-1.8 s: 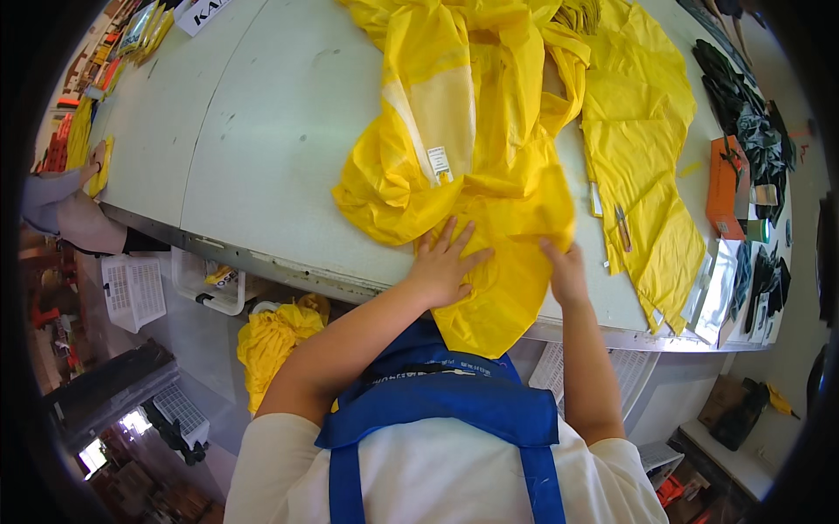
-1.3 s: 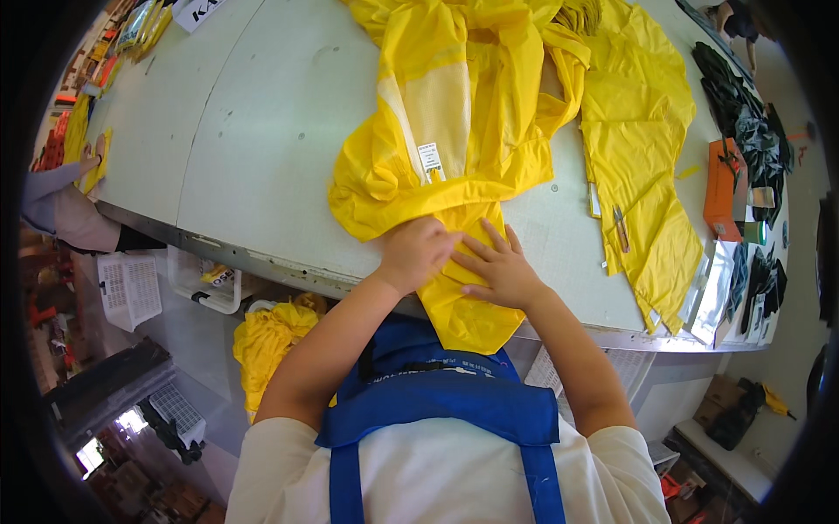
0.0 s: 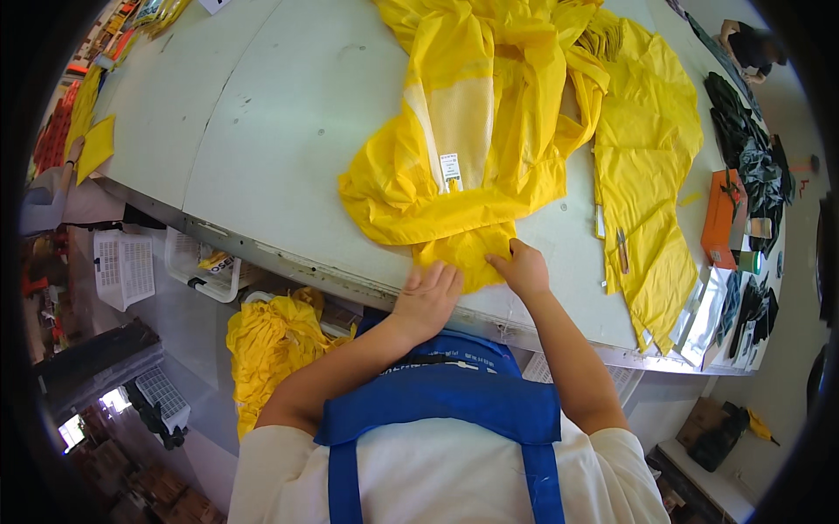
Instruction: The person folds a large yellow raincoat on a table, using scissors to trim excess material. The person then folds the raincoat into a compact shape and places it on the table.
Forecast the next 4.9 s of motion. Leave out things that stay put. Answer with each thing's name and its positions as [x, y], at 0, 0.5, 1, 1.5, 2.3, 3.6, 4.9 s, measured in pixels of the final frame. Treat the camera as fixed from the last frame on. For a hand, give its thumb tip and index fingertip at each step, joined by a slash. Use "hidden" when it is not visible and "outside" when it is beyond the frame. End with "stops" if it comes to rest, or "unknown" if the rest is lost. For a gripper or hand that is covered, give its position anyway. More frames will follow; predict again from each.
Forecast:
yellow raincoat: [475, 124] [473, 119] [473, 105] [469, 103] [461, 92] [463, 115] [458, 132]
left hand: [450, 295]/[458, 270] [442, 268]/[440, 262] [446, 253]/[440, 246] [443, 243]/[438, 229] [421, 207]/[418, 200] [419, 225]/[435, 218] [421, 231]/[437, 226]
right hand: [490, 259]/[508, 255] [487, 270]/[483, 260] [471, 249]/[471, 232] [470, 228]/[475, 210] [485, 217]/[490, 194] [448, 242]/[445, 232] [450, 241]/[451, 244]

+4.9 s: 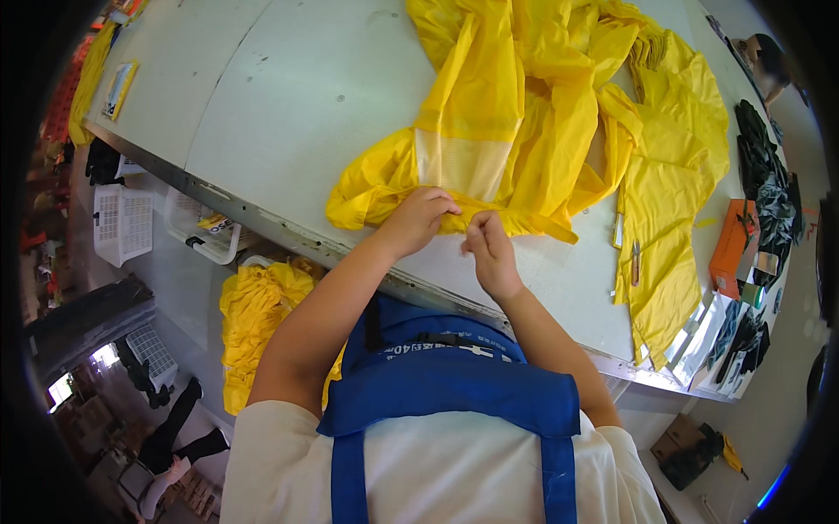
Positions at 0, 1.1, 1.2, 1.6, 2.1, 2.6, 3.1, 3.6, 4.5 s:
yellow raincoat: [492, 118] [496, 116] [497, 115] [513, 118] [514, 110] [639, 83] [476, 124] [437, 111] [399, 149]
left hand: [438, 216]/[455, 212] [505, 253]/[502, 246] [504, 249]/[498, 248] [413, 222]/[410, 221] [457, 267]/[470, 246] outside [395, 304]/[392, 283] [405, 280]/[402, 233] [289, 116]/[274, 85]
right hand: [469, 232]/[469, 235] [527, 239]/[521, 229] [525, 245]/[524, 236] [564, 254]/[572, 252] [471, 255]/[472, 216] [754, 365]/[792, 303] [629, 274]/[621, 264] [578, 95]/[592, 93] [541, 174]/[543, 148]

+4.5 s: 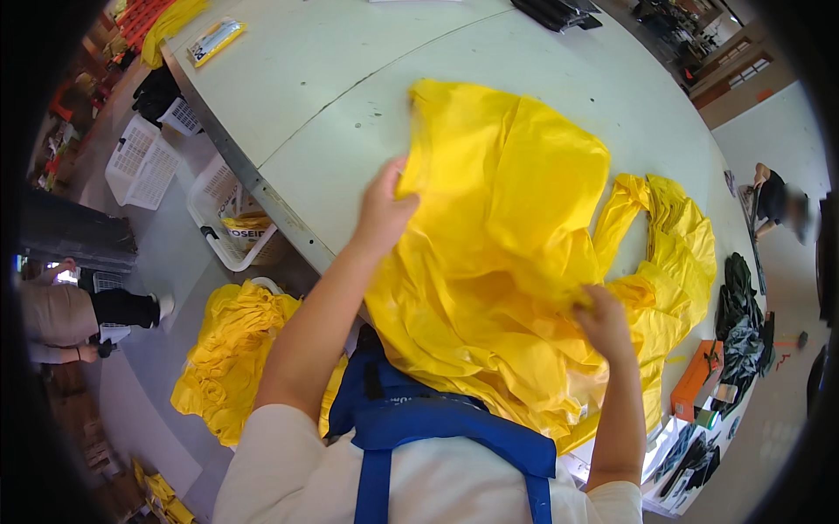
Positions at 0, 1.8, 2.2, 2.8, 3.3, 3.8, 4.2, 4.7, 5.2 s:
yellow raincoat: [492, 262] [418, 247] [439, 269] [404, 280] [470, 269] [470, 272] [475, 283] [473, 292] [496, 316]
left hand: [417, 194]/[413, 159] [375, 237]/[369, 207] [403, 243]/[405, 223] [445, 176]/[467, 109] [403, 268]/[400, 254] [366, 270]/[384, 238] [436, 315]/[448, 288] [423, 321]/[425, 316] [473, 324]/[480, 331]
right hand: [576, 309]/[581, 290] [425, 220]/[422, 225] [483, 253]/[478, 256] [444, 263]/[439, 263] [561, 241]/[550, 242] [598, 245]/[588, 236] [459, 381]/[459, 377] [454, 345]/[454, 344] [519, 344]/[513, 336]

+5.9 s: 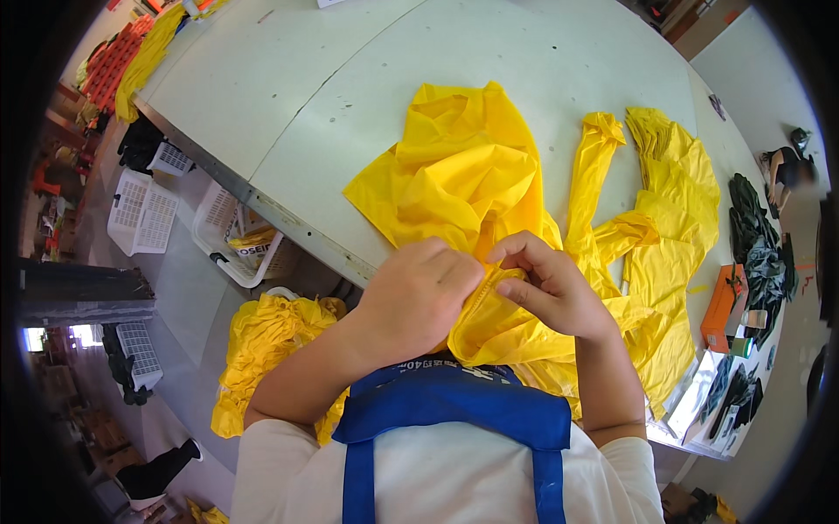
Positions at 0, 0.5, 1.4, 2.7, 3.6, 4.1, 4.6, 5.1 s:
yellow raincoat: [485, 236] [480, 241] [470, 242] [510, 262] [599, 276] [605, 248] [597, 245] [593, 238]
small thread scissors: hidden hidden hidden hidden [646, 315] [699, 270] [700, 263] [684, 313]
left hand: [459, 285]/[466, 278] [444, 283]/[447, 278] [446, 280]/[446, 274] [341, 182]/[352, 179] [572, 260]/[577, 240] [605, 262]/[606, 246] [599, 267]/[601, 252] [604, 257]/[598, 254]
right hand: [501, 287]/[500, 265] [504, 282]/[496, 275] [480, 297]/[483, 281] [525, 323]/[529, 307] [632, 322]/[634, 319] [668, 283]/[667, 262] [615, 254]/[617, 237] [620, 293]/[627, 278]

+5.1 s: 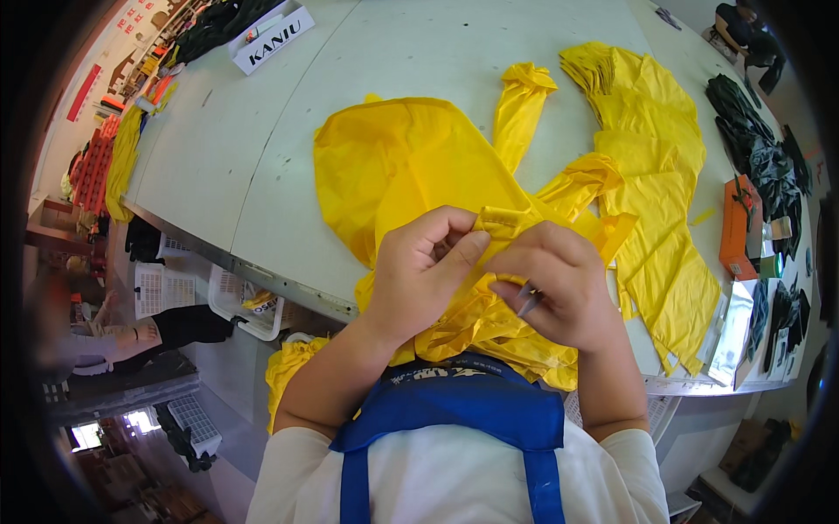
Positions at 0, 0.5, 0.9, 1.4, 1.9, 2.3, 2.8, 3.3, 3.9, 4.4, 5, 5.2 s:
yellow raincoat: [465, 223] [469, 217] [470, 231] [468, 229] [466, 227] [460, 214] [433, 241] [452, 242] [421, 253] [393, 226] [413, 169] [398, 177]
small thread scissors: [528, 301] [517, 232] [564, 215] [611, 201] [513, 218] [495, 226] [657, 217] [659, 278] stops
left hand: [484, 239]/[482, 236] [494, 249]/[490, 238] [466, 240]/[461, 235] [467, 239]/[460, 236] [471, 248]/[463, 243] [474, 250]/[464, 249] [265, 195]/[257, 179] [464, 315]/[461, 288] [297, 113]/[307, 114] [384, 72]/[354, 72] unknown
right hand: [516, 275]/[506, 258] [523, 254]/[533, 215] [538, 233]/[548, 201] [573, 210]/[608, 184] [523, 232]/[531, 206] [511, 236]/[513, 212] [652, 224]/[660, 217] [557, 284]/[556, 253] [558, 212]/[559, 186] [459, 164]/[453, 189] [532, 270]/[525, 248] [460, 259]/[467, 235]

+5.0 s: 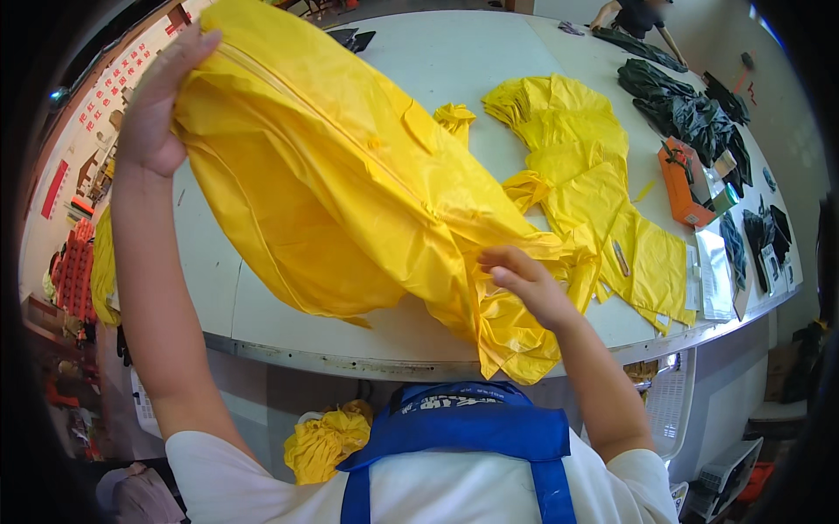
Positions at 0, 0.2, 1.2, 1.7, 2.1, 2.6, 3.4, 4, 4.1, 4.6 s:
yellow raincoat: [387, 203] [377, 216] [375, 271] [409, 259] [427, 303] [433, 304] [405, 305] [419, 297] stops
left hand: [203, 40]/[236, 15] [215, 94]/[242, 58] [202, 214]/[215, 182] [128, 184]/[143, 176] [281, 292]/[248, 282] [462, 342]/[462, 335] [468, 354]/[464, 347] [371, 354]/[368, 348] [391, 350]/[388, 345] [409, 352]/[402, 351]
right hand: [495, 270]/[486, 258] [438, 281]/[438, 262] [461, 333]/[466, 341] [626, 306]/[623, 307] [553, 373]/[553, 359] [544, 356]/[541, 346] [547, 349]/[550, 339] [506, 323]/[513, 301] [476, 342]/[477, 328] [483, 342]/[486, 338]

